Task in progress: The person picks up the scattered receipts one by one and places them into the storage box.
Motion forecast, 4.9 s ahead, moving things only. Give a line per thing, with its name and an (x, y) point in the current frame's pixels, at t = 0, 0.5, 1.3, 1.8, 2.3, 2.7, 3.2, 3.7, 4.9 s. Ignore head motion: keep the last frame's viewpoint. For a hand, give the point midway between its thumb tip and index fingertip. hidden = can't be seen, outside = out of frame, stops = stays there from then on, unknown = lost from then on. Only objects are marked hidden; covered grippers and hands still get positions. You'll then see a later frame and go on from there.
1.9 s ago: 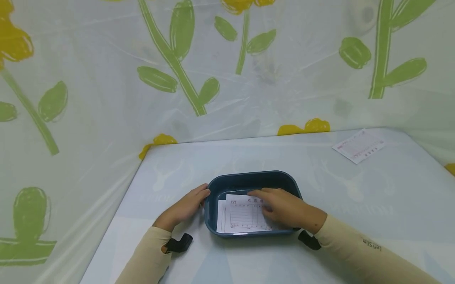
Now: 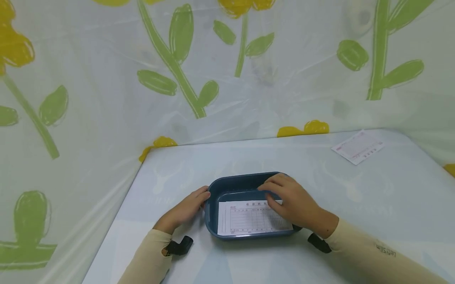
right hand: (262, 195) (300, 172) (338, 164) (352, 158) (355, 158) (356, 160) (356, 162) (357, 162) (354, 160)

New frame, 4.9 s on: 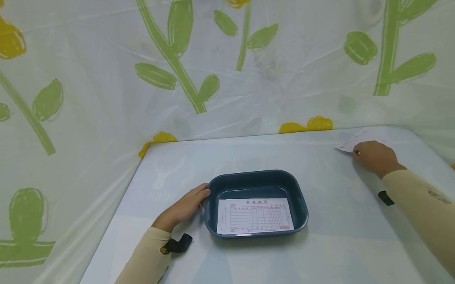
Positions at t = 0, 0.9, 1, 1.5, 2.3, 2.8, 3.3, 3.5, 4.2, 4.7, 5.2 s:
white printed paper receipt: (361, 142) (368, 144) (367, 143) (365, 145) (345, 138) (323, 142) (298, 158) (289, 161) (259, 187) (254, 210) (254, 214)
right hand: (358, 158) (369, 156) (370, 155) (377, 154) (376, 147) (358, 151) (340, 162) (330, 164) (293, 181) (278, 197) (276, 202)

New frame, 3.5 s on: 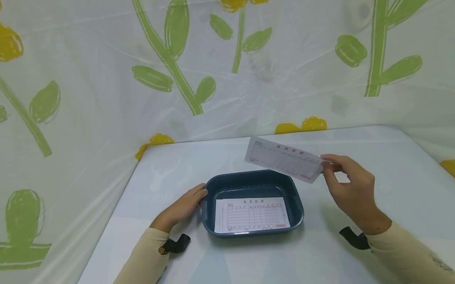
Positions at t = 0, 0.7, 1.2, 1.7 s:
white printed paper receipt: (284, 159) (255, 186) (250, 208) (250, 212)
right hand: (323, 161) (288, 179) (274, 195) (272, 200)

